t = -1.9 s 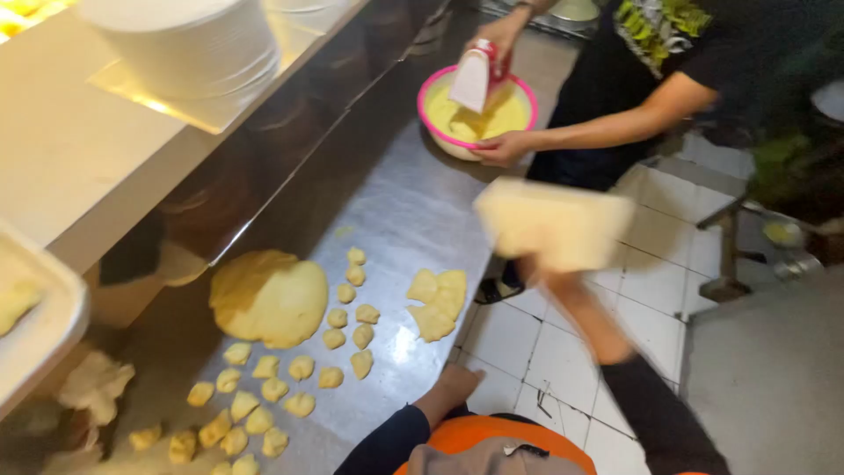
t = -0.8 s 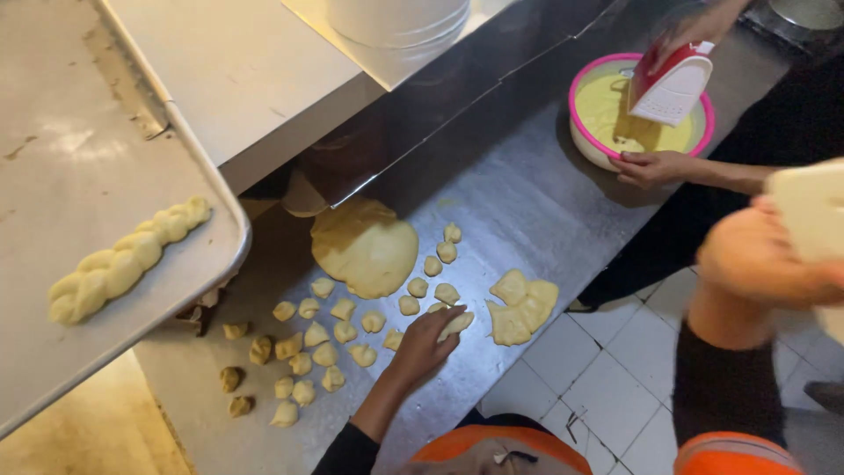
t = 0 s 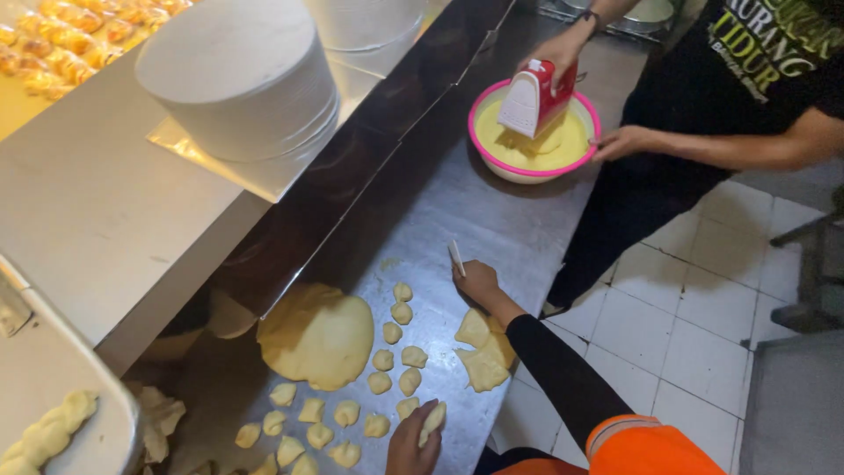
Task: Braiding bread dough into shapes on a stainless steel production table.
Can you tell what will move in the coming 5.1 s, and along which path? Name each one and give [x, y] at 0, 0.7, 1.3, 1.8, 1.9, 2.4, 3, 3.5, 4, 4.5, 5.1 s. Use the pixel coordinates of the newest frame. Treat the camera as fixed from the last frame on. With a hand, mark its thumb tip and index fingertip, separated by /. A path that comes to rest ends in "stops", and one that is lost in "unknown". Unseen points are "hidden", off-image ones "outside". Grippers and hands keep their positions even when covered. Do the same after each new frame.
white plastic dough scraper: [456, 259] [488, 254] [542, 281] [606, 385] [607, 389] [611, 411] [596, 412] [589, 399] [594, 392] [609, 420] [611, 416]
small pointed dough lump: [431, 422] [448, 456] [467, 392] hidden hidden hidden hidden hidden [390, 264] [355, 267] [350, 257]
left hand: [437, 436]/[435, 407] [450, 461]/[452, 439] [469, 399]/[449, 351] [439, 295]/[430, 246] [432, 287]/[435, 244] [430, 301]/[429, 289] [425, 300]/[421, 308] [407, 295]/[392, 265] [395, 267]/[374, 272] [363, 242]/[373, 262] [437, 297]/[431, 280]
right hand: [455, 266]/[465, 280] [488, 267]/[489, 278] [534, 294]/[544, 313] [587, 389]/[581, 406] [599, 415]/[592, 443] [593, 412]/[586, 435] [579, 413]/[574, 435] [570, 408]/[565, 426] [577, 403]/[573, 424] [594, 429]/[590, 438] [591, 426]/[585, 448]

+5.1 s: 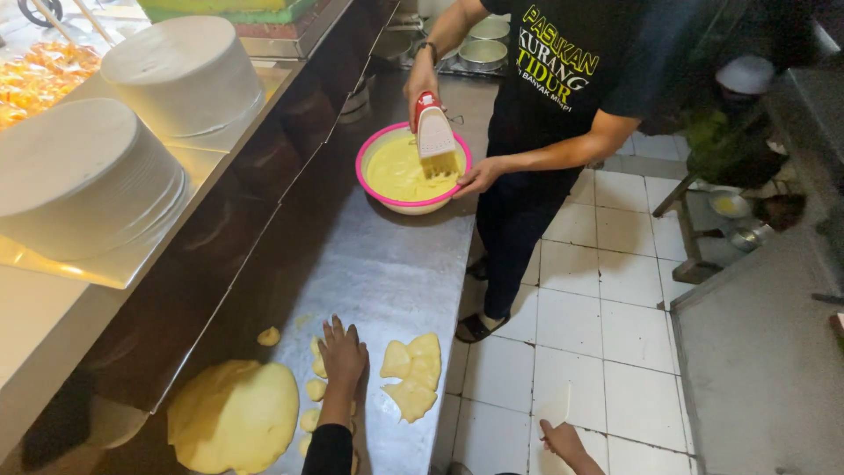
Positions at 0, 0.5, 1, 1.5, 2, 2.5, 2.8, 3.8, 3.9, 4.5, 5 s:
white plastic dough scraper: [557, 405] [565, 414] [573, 396] [427, 336] [429, 327] [455, 394] [446, 443] outside outside outside [415, 436]
small dough lump: hidden hidden hidden [380, 367] [329, 430] outside outside outside outside outside outside
left hand: [361, 345]/[351, 331] [408, 347]/[407, 327] [389, 366]/[382, 360] [375, 367]/[370, 360] [336, 441]/[311, 416] outside outside outside outside outside outside
right hand: [543, 422]/[544, 446] [554, 425]/[555, 451] [550, 404]/[563, 424] [419, 358]/[426, 352] [421, 353]/[424, 341] [457, 420]/[456, 419] [456, 465]/[447, 444] outside outside outside [426, 445]/[424, 400]

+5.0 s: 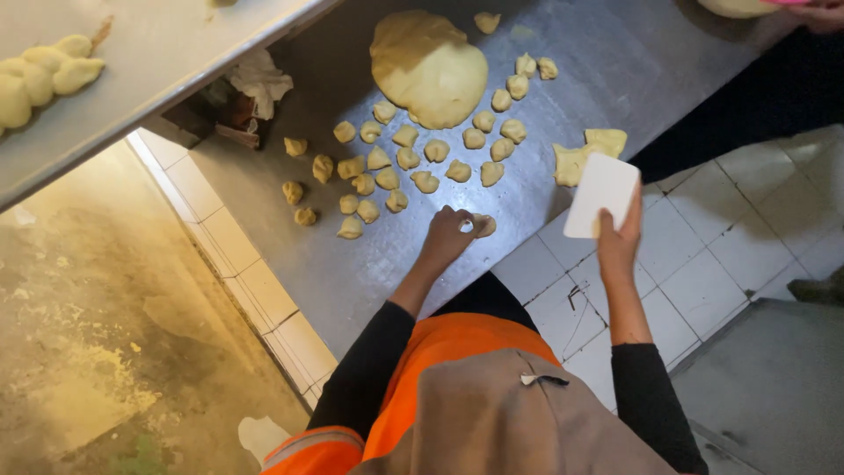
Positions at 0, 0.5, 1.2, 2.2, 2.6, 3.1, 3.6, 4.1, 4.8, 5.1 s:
white plastic dough scraper: [601, 197] [543, 243] [536, 236] [628, 224] [615, 188] [587, 180] [566, 199] [464, 227] [440, 232] [436, 229]
small dough lump: [483, 226] [381, 207] [325, 192] stops
small dough lump: hidden hidden [258, 165] [277, 158] stops
rounded dough lump: hidden hidden hidden hidden hidden [496, 221] [439, 228] [436, 232] [435, 242] [428, 245]
left hand: [485, 227]/[473, 221] [393, 214]/[376, 209] [279, 162]/[268, 167] [581, 200]/[582, 167] [565, 185]/[571, 179] [505, 226]/[496, 217] [446, 238]/[433, 220] [444, 245]/[435, 228] [436, 244]/[437, 238] [438, 251]/[440, 246]
right hand: [605, 210]/[638, 178] [548, 254]/[567, 222] [541, 245]/[555, 213] [635, 235]/[647, 224] [623, 199]/[633, 177] [594, 191]/[602, 171] [573, 208]/[581, 190] [478, 238]/[477, 212] [457, 251]/[448, 212] [452, 259]/[442, 218]

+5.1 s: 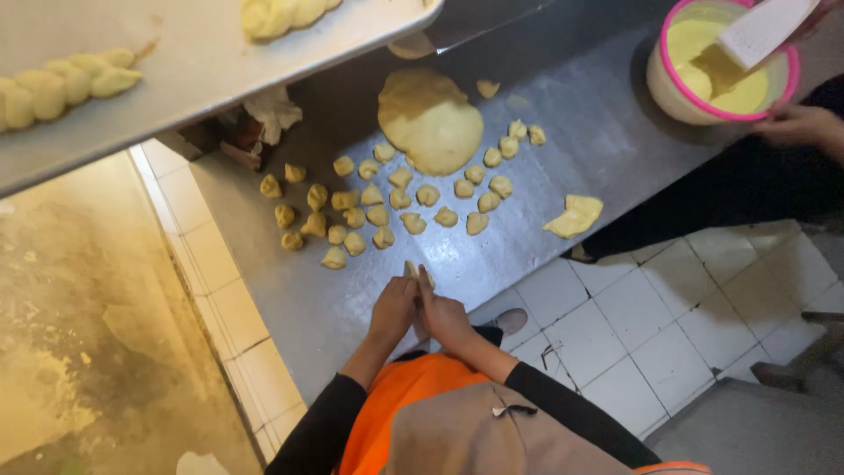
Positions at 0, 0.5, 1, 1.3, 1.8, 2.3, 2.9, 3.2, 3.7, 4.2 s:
white plastic dough scraper: [413, 276] [417, 281] [479, 311] [552, 307] [589, 328] [564, 295] [617, 322] [628, 233] [591, 202] [601, 199]
flat scored dough slab: [575, 216] [575, 216] [575, 216] [575, 216] [575, 216] [575, 216] [575, 216] [573, 219] [580, 211] [620, 181]
rounded dough lump: [405, 290] [393, 295] [438, 284] [433, 299] [245, 231] [245, 223] stops
flat dough scrap: hidden hidden hidden hidden hidden hidden hidden hidden [572, 237] [598, 183]
left hand: [413, 297]/[415, 293] [391, 290]/[406, 287] [439, 281]/[426, 260] [441, 315]/[428, 292] [252, 244]/[227, 235] [266, 256]/[248, 250] [510, 218]/[499, 186] [573, 251]/[572, 231] [555, 260]/[548, 249] [579, 202]/[574, 183]
right hand: [426, 307]/[419, 266] [419, 302]/[423, 267] [496, 315]/[486, 295] [564, 316]/[557, 302] [593, 341]/[589, 339] [573, 301]/[569, 307] [617, 333]/[620, 333] [634, 256]/[635, 246] [602, 218]/[600, 203] [615, 200]/[616, 199]

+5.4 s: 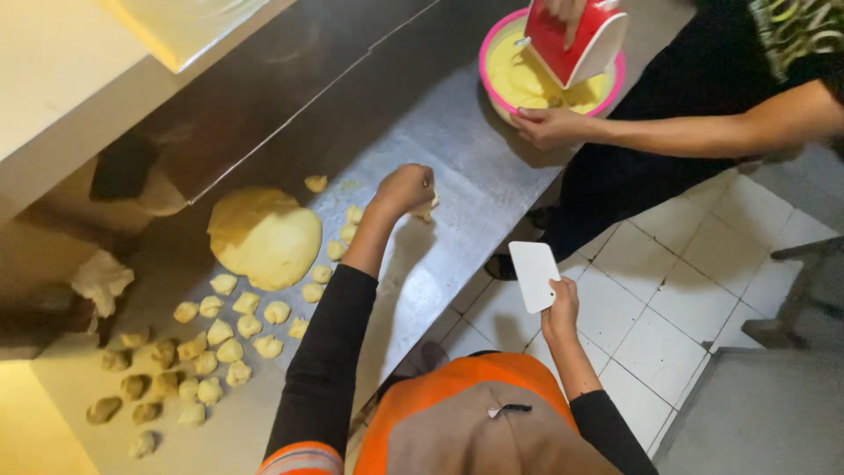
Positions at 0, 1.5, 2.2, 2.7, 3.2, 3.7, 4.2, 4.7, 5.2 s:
white plastic dough scraper: [534, 274] [407, 254] stops
flat scored dough slab: [425, 208] [383, 235] stops
oblong dough piece: hidden [327, 321] [278, 454] outside outside hidden hidden hidden outside
left hand: [425, 205]/[419, 192] [376, 448]/[360, 429] outside outside [299, 454]/[285, 420] [304, 474]/[283, 430] [278, 448]/[257, 426] [282, 470]/[270, 440] outside/[297, 473]
right hand: [544, 280]/[549, 276] [339, 330]/[320, 322] outside/[257, 423] outside/[230, 445] outside/[244, 457] outside/[269, 451] [275, 449]/[268, 414] [279, 465]/[266, 432] outside/[299, 458]

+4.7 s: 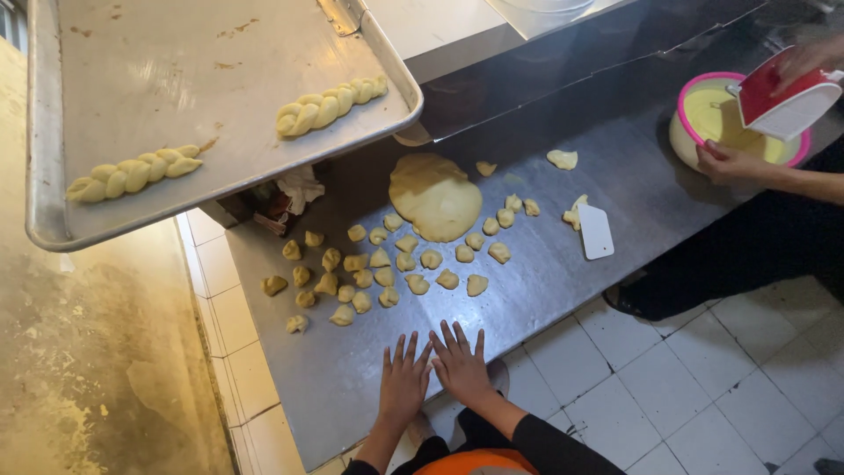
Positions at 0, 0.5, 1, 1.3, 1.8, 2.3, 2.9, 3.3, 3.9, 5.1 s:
left hand: [428, 369]/[428, 341] [442, 408]/[439, 377] [423, 331]/[416, 304] [424, 325]/[418, 298] [428, 332]/[422, 304] [440, 392]/[441, 365] [443, 375]/[439, 352] [433, 345]/[427, 317] [440, 363]/[432, 335] [407, 397]/[406, 385]
right hand: [433, 362]/[432, 332] [448, 397]/[443, 366] [421, 322]/[426, 293] [424, 319]/[427, 289] [427, 324]/[431, 296] [441, 387]/[443, 356] [443, 371]/[443, 342] [436, 334]/[438, 305] [443, 355]/[446, 324] [440, 382]/[438, 369]

